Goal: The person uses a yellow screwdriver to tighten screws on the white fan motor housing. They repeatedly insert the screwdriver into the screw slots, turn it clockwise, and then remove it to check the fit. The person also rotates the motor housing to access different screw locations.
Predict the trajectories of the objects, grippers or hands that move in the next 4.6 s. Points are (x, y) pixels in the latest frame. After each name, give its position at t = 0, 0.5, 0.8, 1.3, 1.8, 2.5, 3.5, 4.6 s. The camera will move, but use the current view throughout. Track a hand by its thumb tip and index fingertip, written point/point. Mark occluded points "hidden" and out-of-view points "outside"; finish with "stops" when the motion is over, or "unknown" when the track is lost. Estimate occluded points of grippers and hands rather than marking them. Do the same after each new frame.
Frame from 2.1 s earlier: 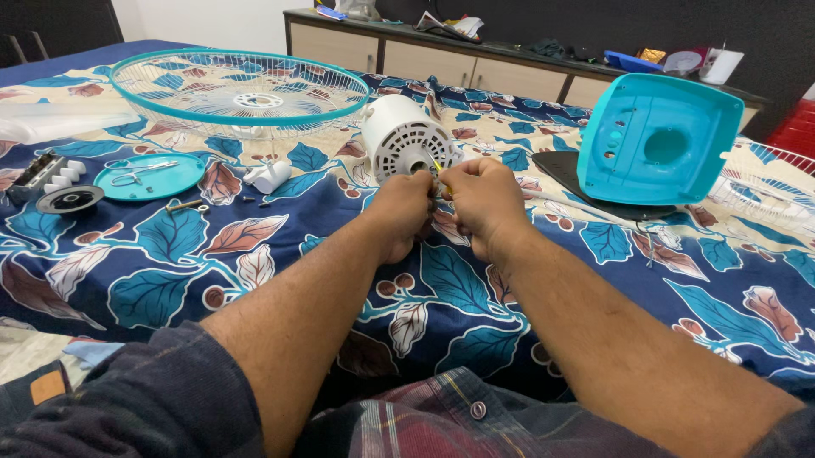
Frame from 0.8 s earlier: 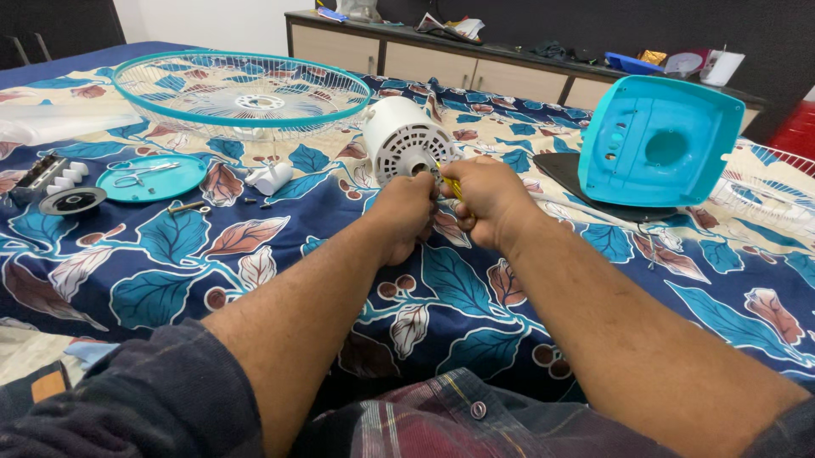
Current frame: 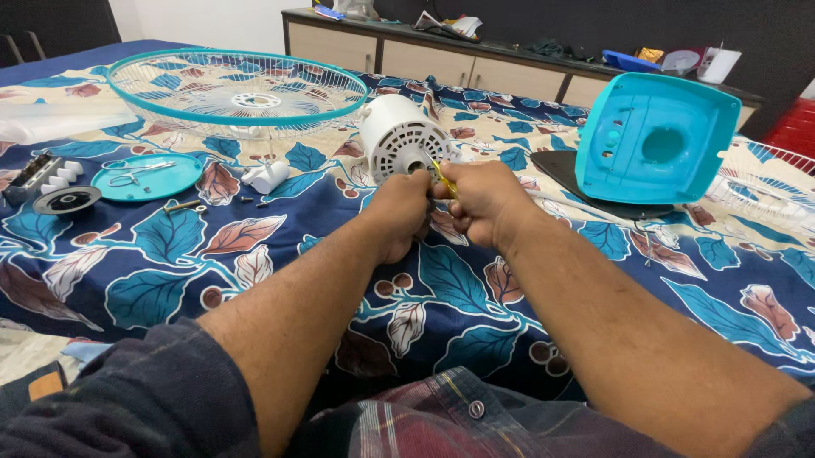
yellow screwdriver: (446, 179) (443, 187) (439, 182) (441, 182) (439, 175) (430, 195) (438, 163) (439, 167)
left hand: (428, 176)/(438, 194) (427, 174)/(436, 192) (426, 177)/(427, 190) (426, 177)/(431, 188) (423, 173)/(427, 189) (424, 161)/(427, 177) (421, 166)/(426, 183) (420, 166)/(423, 187)
right hand: (443, 164)/(440, 181) (437, 162)/(436, 186) (433, 169)/(440, 179) (431, 173)/(437, 182) (443, 168)/(444, 172) (423, 199)/(433, 196) (433, 176)/(439, 181) (443, 161)/(441, 191)

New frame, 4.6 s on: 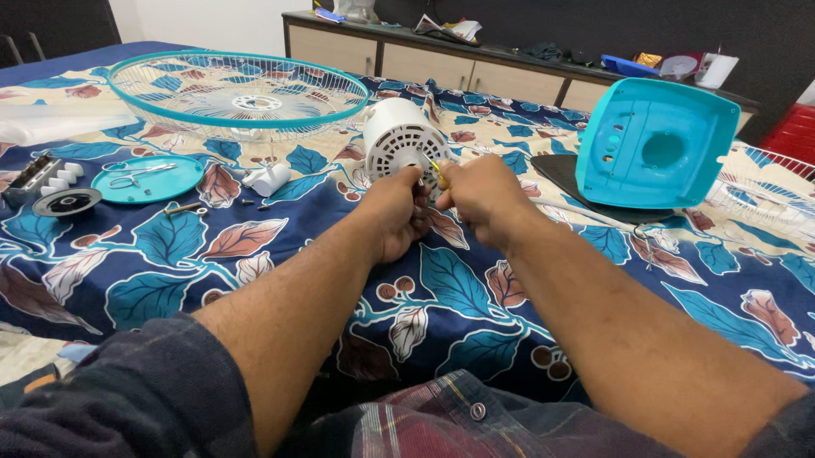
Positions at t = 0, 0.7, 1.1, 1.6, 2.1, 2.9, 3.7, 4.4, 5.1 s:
yellow screwdriver: (438, 170) (435, 172) (451, 183) (448, 173) (467, 157) (457, 142) (466, 144) (483, 193) (474, 194)
left hand: (419, 170)/(422, 190) (422, 171)/(427, 189) (421, 170)/(423, 190) (423, 172)/(423, 190) (423, 171)/(426, 190) (403, 168)/(440, 177) (397, 168)/(440, 182) (410, 193)/(422, 198) (411, 215)/(405, 218)
right hand: (442, 164)/(440, 194) (441, 169)/(436, 178) (447, 161)/(441, 175) (436, 179)/(447, 166) (450, 161)/(457, 151) (463, 149)/(462, 145) (461, 154)/(462, 149) (475, 193)/(482, 195) (473, 195)/(480, 198)

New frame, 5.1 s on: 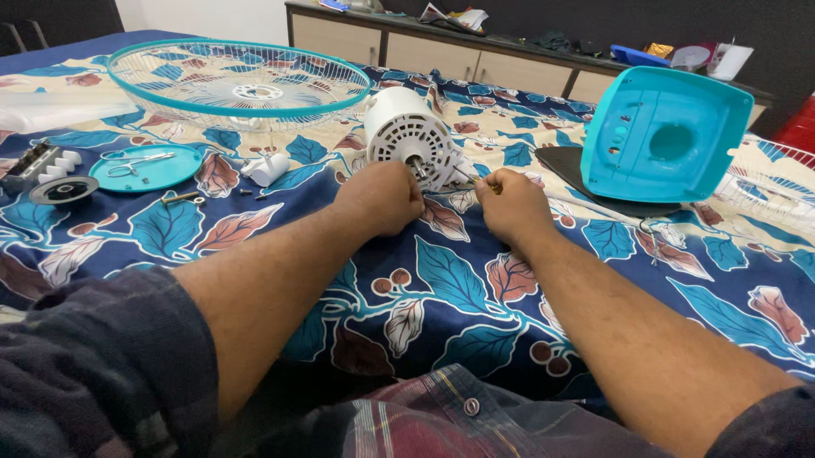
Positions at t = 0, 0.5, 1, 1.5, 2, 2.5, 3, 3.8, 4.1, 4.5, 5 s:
yellow screwdriver: (479, 184) (470, 186) (438, 213) (447, 216) (449, 182) (452, 182) (446, 179) (455, 180) (445, 175) (451, 185) (444, 175)
left hand: (414, 205)/(408, 207) (313, 182)/(308, 182) (413, 194)/(417, 184) (413, 158)/(424, 178) (423, 140)/(419, 173) (416, 143)/(417, 170) (414, 148)/(421, 168) (415, 148)/(422, 171) stops
right hand: (477, 185)/(485, 188) (475, 198)/(473, 188) (437, 193)/(427, 199) (438, 190)/(425, 197) (449, 191)/(453, 191) (444, 160)/(439, 177) (443, 175)/(440, 185) (444, 161)/(448, 171) (445, 186)/(454, 182) (441, 181)/(439, 182) (445, 176)/(442, 190)

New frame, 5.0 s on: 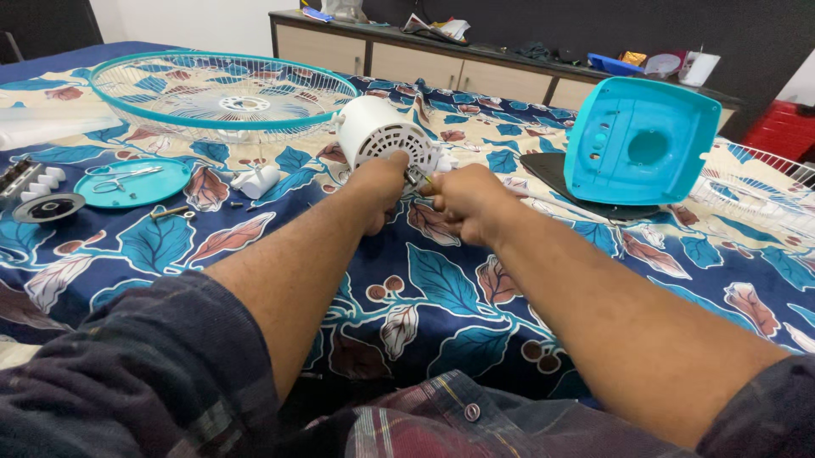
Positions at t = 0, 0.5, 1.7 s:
right hand: (431, 184)/(429, 198) (443, 185)/(451, 183) (431, 194)/(447, 195)

